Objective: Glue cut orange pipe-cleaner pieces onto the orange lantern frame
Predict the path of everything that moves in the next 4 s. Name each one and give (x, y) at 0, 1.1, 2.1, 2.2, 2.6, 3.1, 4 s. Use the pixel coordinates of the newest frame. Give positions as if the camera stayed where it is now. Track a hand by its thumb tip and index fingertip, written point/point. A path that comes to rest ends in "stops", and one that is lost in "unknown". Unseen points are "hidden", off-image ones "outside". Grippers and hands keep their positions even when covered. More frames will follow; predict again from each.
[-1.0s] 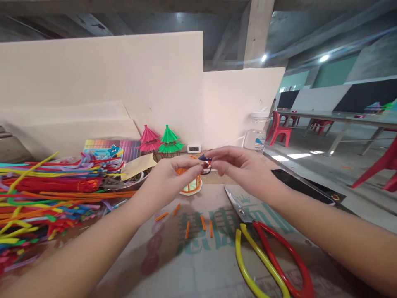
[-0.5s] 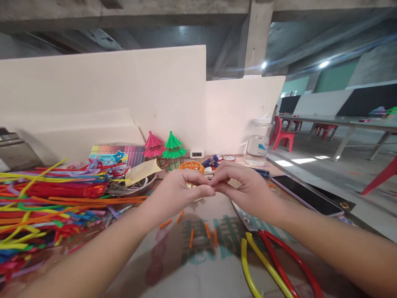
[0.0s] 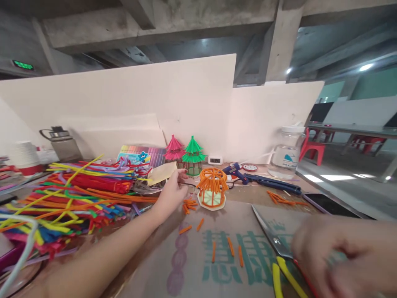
blue hot glue gun: (234, 171) (245, 166) (259, 201) (260, 201) (271, 201) (275, 211) (271, 182)
left hand: (187, 184)/(188, 172) (208, 196)/(205, 191) (205, 194)/(204, 184) (205, 193)/(203, 187) (199, 186)/(192, 180) (228, 205)/(223, 199) (254, 291)/(253, 291)

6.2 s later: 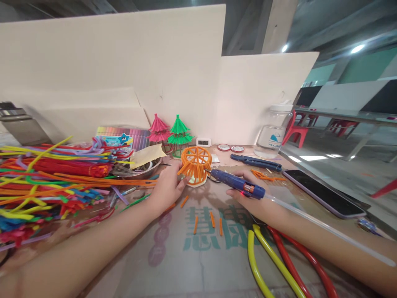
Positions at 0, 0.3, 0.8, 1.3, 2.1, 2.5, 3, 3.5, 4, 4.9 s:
orange pipe-cleaner lantern frame: (195, 166) (196, 165) (196, 166) (196, 166) (195, 166) (195, 166) (187, 164) (193, 169) (196, 167) (196, 166)
blue hot glue gun: (238, 183) (237, 183) (238, 183) (239, 182) (237, 183) (236, 182) (247, 163) (217, 150) (220, 151) (220, 151)
left hand: (188, 177)/(189, 168) (188, 177)/(190, 167) (188, 177)/(190, 167) (188, 178)/(189, 167) (187, 177)/(187, 168) (187, 177)/(187, 168) (186, 173)/(181, 174) (188, 177)/(184, 178) (190, 179)/(187, 176) (190, 179)/(187, 175)
right hand: (226, 190)/(229, 181) (226, 189)/(229, 180) (226, 189)/(230, 178) (227, 189)/(229, 178) (226, 190)/(227, 180) (225, 189)/(227, 180) (236, 169)/(238, 171) (216, 154)/(219, 155) (233, 179)/(230, 181) (224, 222)/(219, 230)

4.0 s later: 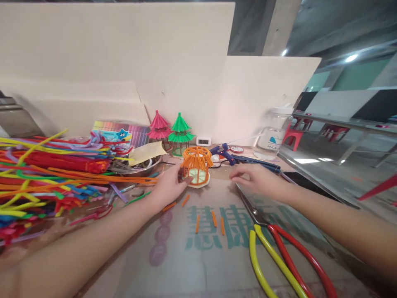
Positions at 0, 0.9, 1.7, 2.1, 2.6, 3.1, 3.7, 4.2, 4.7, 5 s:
short orange pipe-cleaner piece: (222, 226) (223, 227) (216, 168) (215, 168) (212, 170) (213, 170) hidden hidden hidden hidden
left hand: (192, 177)/(187, 175) (192, 177)/(187, 173) (194, 180)/(191, 172) (194, 180)/(190, 174) (194, 180)/(191, 174) (196, 180)/(194, 170) (196, 181)/(196, 169) (195, 182)/(195, 171) (192, 179)/(191, 177) (190, 180)/(190, 176)
right hand: (235, 179)/(231, 181) (227, 222)/(221, 229) (218, 170)/(221, 172) (218, 177)/(221, 180) (216, 175)/(220, 180) (216, 179)/(215, 168) (215, 181)/(214, 168) (216, 179)/(215, 174) (228, 167)/(226, 169) (222, 171)/(217, 168)

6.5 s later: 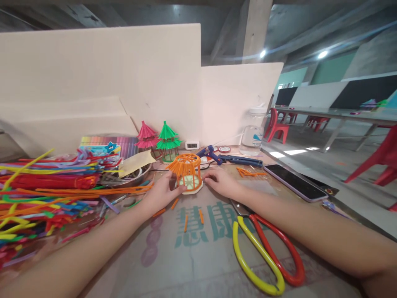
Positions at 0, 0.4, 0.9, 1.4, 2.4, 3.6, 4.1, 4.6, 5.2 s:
orange pipe-cleaner lantern frame: (187, 174) (188, 174) (190, 174) (187, 174) (181, 167) stops
blue hot glue gun: (208, 153) (208, 153) (208, 153) (220, 152) (223, 180) (221, 180) stops
left hand: (186, 187)/(181, 178) (185, 186)/(180, 181) (182, 187)/(182, 180) (176, 186)/(178, 179) (177, 182)/(180, 166) (176, 182)/(181, 170) (176, 182)/(180, 171) stops
right hand: (206, 179)/(202, 181) (208, 172)/(208, 176) (208, 162)/(210, 157) (214, 160)/(215, 164) (213, 188)/(218, 185) (212, 187)/(216, 181) (211, 188)/(216, 182) stops

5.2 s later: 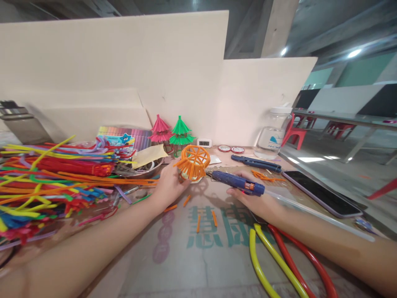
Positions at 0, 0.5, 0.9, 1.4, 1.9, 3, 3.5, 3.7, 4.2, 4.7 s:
blue hot glue gun: (237, 181) (237, 183) (236, 182) (238, 183) (240, 183) (240, 181) (241, 181) (242, 181) (242, 179) (253, 160)
right hand: (226, 189)/(230, 184) (227, 188)/(230, 183) (227, 189)/(229, 184) (226, 191)/(229, 187) (228, 190)/(232, 188) (227, 188)/(236, 188) (227, 188)/(236, 186) (228, 188)/(237, 187) (229, 186)/(237, 186) (239, 166)/(234, 171)

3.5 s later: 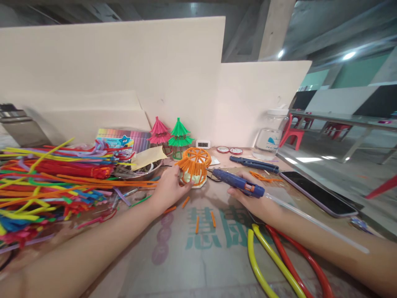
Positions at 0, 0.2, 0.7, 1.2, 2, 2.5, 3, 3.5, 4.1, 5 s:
blue hot glue gun: (238, 182) (239, 182) (240, 180) (251, 160) (214, 149) (213, 150) (215, 151) (219, 152) stops
short orange pipe-cleaner piece: hidden hidden hidden hidden hidden hidden hidden hidden (248, 178) (222, 166)
right hand: (225, 189)/(234, 187) (226, 189)/(235, 188) (227, 187)/(236, 187) (236, 167)/(232, 172) (214, 156)/(216, 155) (216, 157)/(216, 153) (218, 158)/(219, 154) (238, 156)/(236, 157) (252, 179)/(253, 180) (221, 174)/(222, 185)

